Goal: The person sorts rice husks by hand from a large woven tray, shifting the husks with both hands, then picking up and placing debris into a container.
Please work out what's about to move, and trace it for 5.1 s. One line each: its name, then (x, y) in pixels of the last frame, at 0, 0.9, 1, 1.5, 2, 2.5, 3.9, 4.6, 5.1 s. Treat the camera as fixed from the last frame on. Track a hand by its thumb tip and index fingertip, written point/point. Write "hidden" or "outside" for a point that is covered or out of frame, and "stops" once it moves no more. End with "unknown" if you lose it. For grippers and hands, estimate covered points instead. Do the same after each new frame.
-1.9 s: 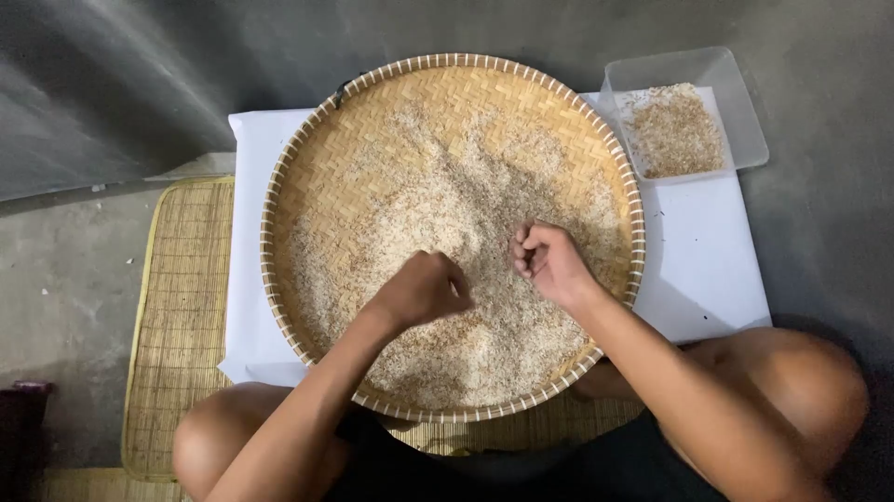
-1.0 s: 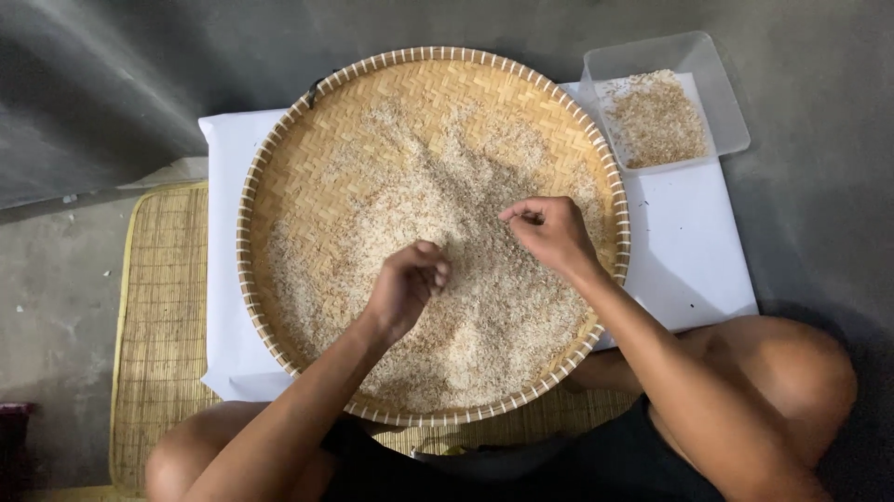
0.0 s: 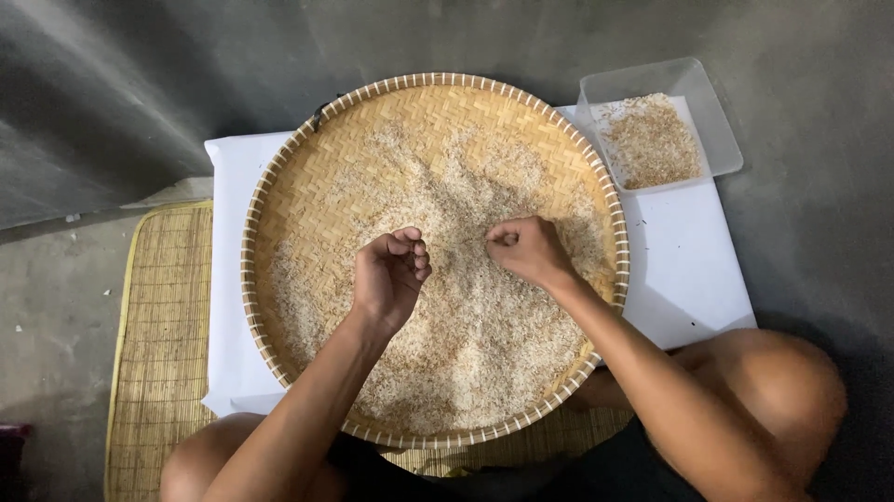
left hand: (405, 247)/(416, 230) (387, 242)/(397, 220) (388, 243)/(398, 220) (388, 244)/(396, 223) (413, 215)/(422, 211) (459, 233)/(455, 228) (422, 238)/(422, 234) (412, 245)/(411, 240) (411, 268)/(409, 258)
right hand: (491, 249)/(485, 245) (511, 219)/(503, 211) (495, 224)/(489, 217) (491, 207)/(482, 203) (516, 199)/(505, 194) (501, 199)/(491, 189) stops

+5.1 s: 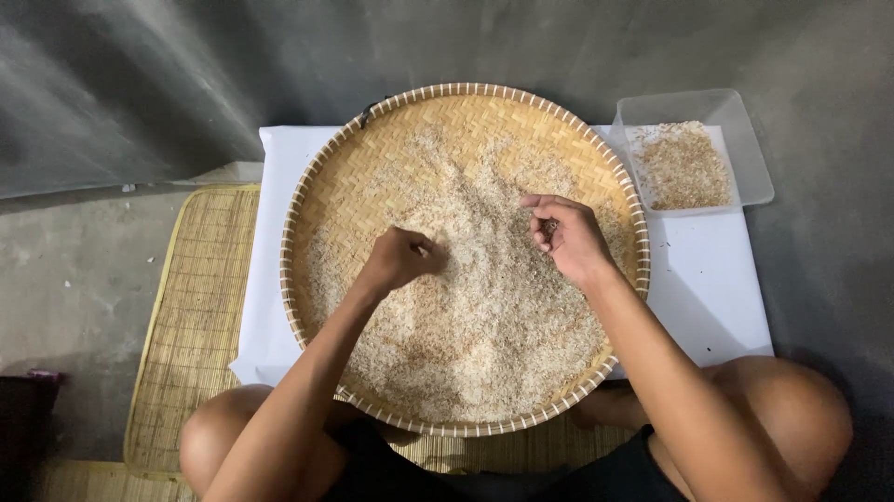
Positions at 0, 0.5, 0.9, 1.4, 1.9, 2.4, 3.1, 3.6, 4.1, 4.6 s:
left hand: (438, 263)/(436, 254) (444, 267)/(443, 260) (429, 240)/(437, 245) (429, 241)/(432, 241) (425, 278)/(423, 265) (438, 256)/(439, 258) (434, 252)/(442, 250) (455, 262)/(456, 259) (476, 269)/(477, 258) (436, 233)/(445, 233)
right hand: (537, 208)/(526, 196) (537, 208)/(526, 196) (538, 208)/(528, 195) (537, 209)/(526, 196) (546, 205)/(534, 193) (546, 206)/(534, 194) (542, 207)/(531, 196) (543, 208)/(532, 196) (539, 211)/(529, 199) (495, 265)/(496, 259)

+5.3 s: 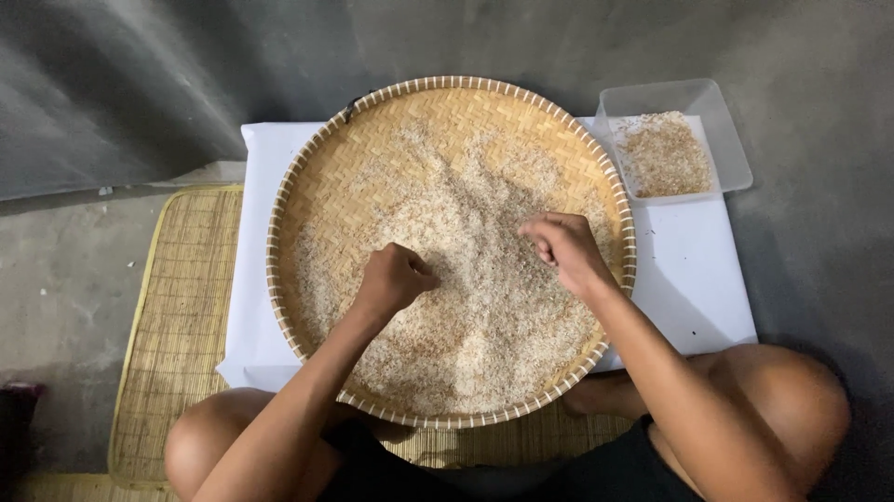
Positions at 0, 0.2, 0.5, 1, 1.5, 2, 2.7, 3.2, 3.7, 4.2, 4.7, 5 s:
pile of rice grains and husks: (461, 280) (461, 280) (461, 280) (461, 280) (461, 280) (461, 280) (461, 280) (461, 280) (454, 274) (462, 259) stops
left hand: (438, 284)/(433, 277) (437, 268)/(431, 266) (429, 235)/(432, 236) (422, 232)/(431, 234) (441, 248)/(444, 250) (457, 276)/(458, 269) (487, 174)/(485, 184) (711, 61)/(679, 48) (357, 274)/(361, 247) (435, 325)/(410, 299) (439, 324)/(440, 330) (448, 326)/(464, 334)
right hand: (527, 224)/(525, 228) (519, 251)/(518, 251) (508, 262)/(505, 256) (495, 268)/(489, 265) (490, 261)/(486, 260) (493, 251)/(491, 251) (584, 172)/(603, 185) (725, 132)/(725, 100) (560, 263)/(554, 233) (520, 298)/(537, 282) (515, 312)/(526, 306) (501, 308)/(508, 313)

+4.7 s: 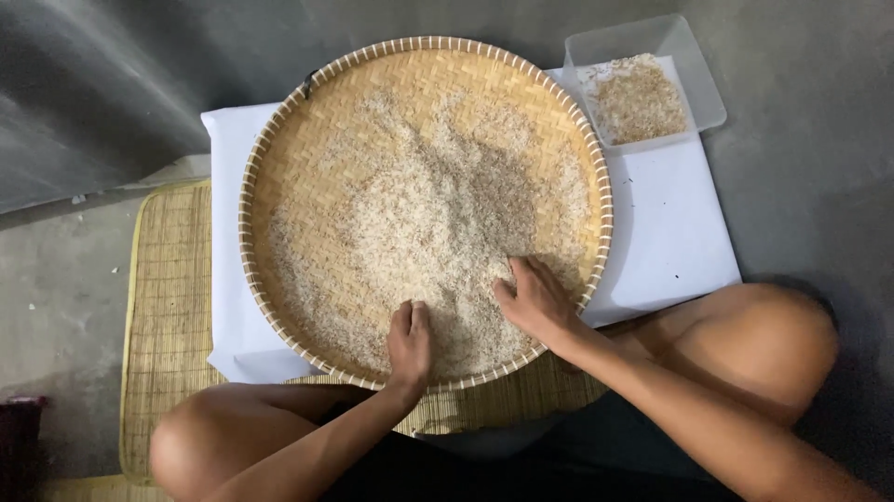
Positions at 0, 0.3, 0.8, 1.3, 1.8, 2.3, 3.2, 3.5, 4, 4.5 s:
left hand: (422, 304)/(426, 308) (432, 304)/(450, 310) (407, 236)/(413, 248) (391, 283)/(383, 287) (433, 329)/(437, 343) (432, 308)/(436, 324) (356, 265)/(323, 238) (384, 323)/(350, 288) (398, 351)/(389, 339) (441, 340)/(435, 332)
right hand: (498, 283)/(510, 276) (483, 281)/(493, 284) (482, 218)/(472, 231) (517, 264)/(517, 261) (485, 305)/(499, 321) (458, 290)/(482, 292) (523, 226)/(528, 197) (529, 273)/(539, 238) (515, 302)/(524, 307) (477, 327)/(500, 346)

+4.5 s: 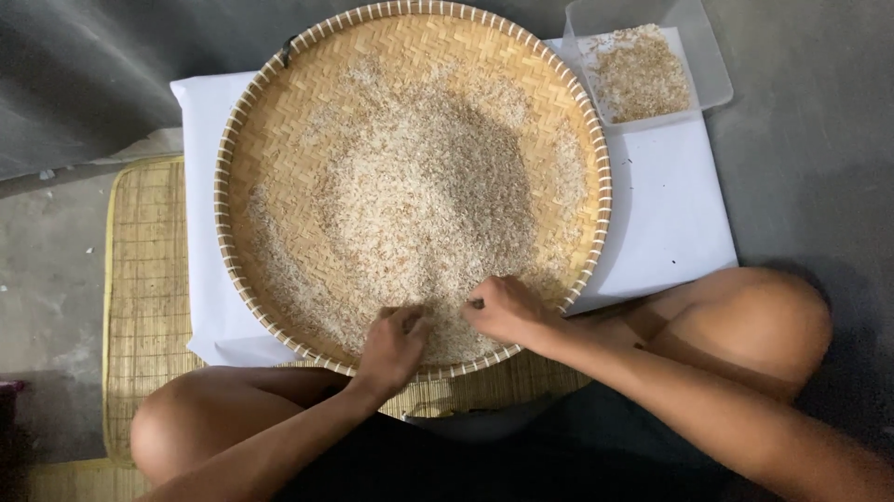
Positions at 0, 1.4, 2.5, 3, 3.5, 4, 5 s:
left hand: (430, 324)/(425, 315) (413, 312)/(408, 313) (412, 187)/(415, 192) (381, 224)/(367, 210) (401, 216)/(405, 225) (322, 120)/(307, 122) (380, 89)/(405, 100)
right hand: (468, 310)/(492, 329) (511, 289)/(522, 301) (453, 179)/(454, 198) (494, 177)/(506, 158) (490, 180)/(483, 182) (489, 102)/(490, 90) (433, 85)/(425, 96)

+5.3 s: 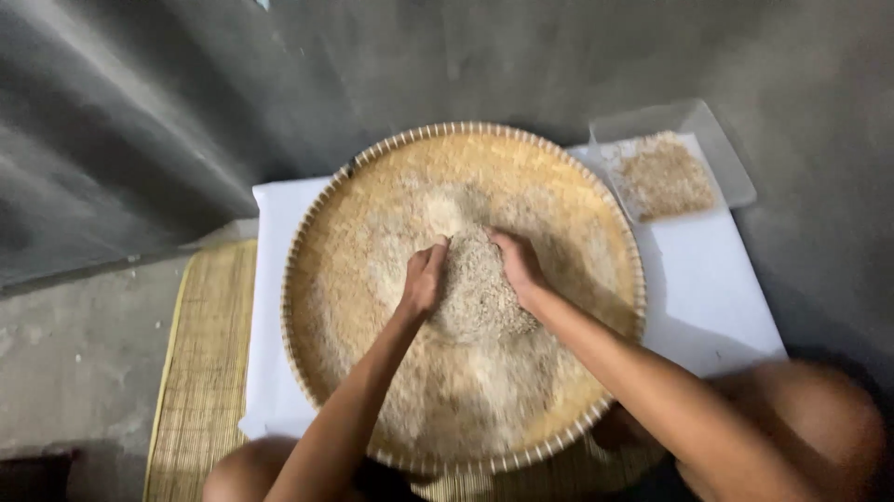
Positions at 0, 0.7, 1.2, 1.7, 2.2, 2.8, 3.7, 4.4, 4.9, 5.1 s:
pile of rice grains and husks: (472, 300) (459, 308) (454, 305) (457, 305) (468, 319) (464, 308) (465, 308) (472, 313) (465, 337) (459, 323)
left hand: (443, 245)/(458, 261) (404, 284)/(406, 268) (470, 322)/(468, 314) (447, 367)/(491, 334) (433, 272)/(426, 224) (419, 306)/(413, 294) (389, 221)/(386, 208) (431, 211)/(441, 217) (389, 315)/(375, 286) (394, 351)/(361, 332)
right hand: (490, 228)/(486, 225) (504, 266)/(505, 249) (468, 304)/(453, 291) (512, 326)/(493, 305) (518, 255)/(504, 214) (502, 293)/(508, 283) (498, 201)/(494, 194) (464, 213)/(460, 210) (527, 298)/(511, 266) (550, 328)/(562, 294)

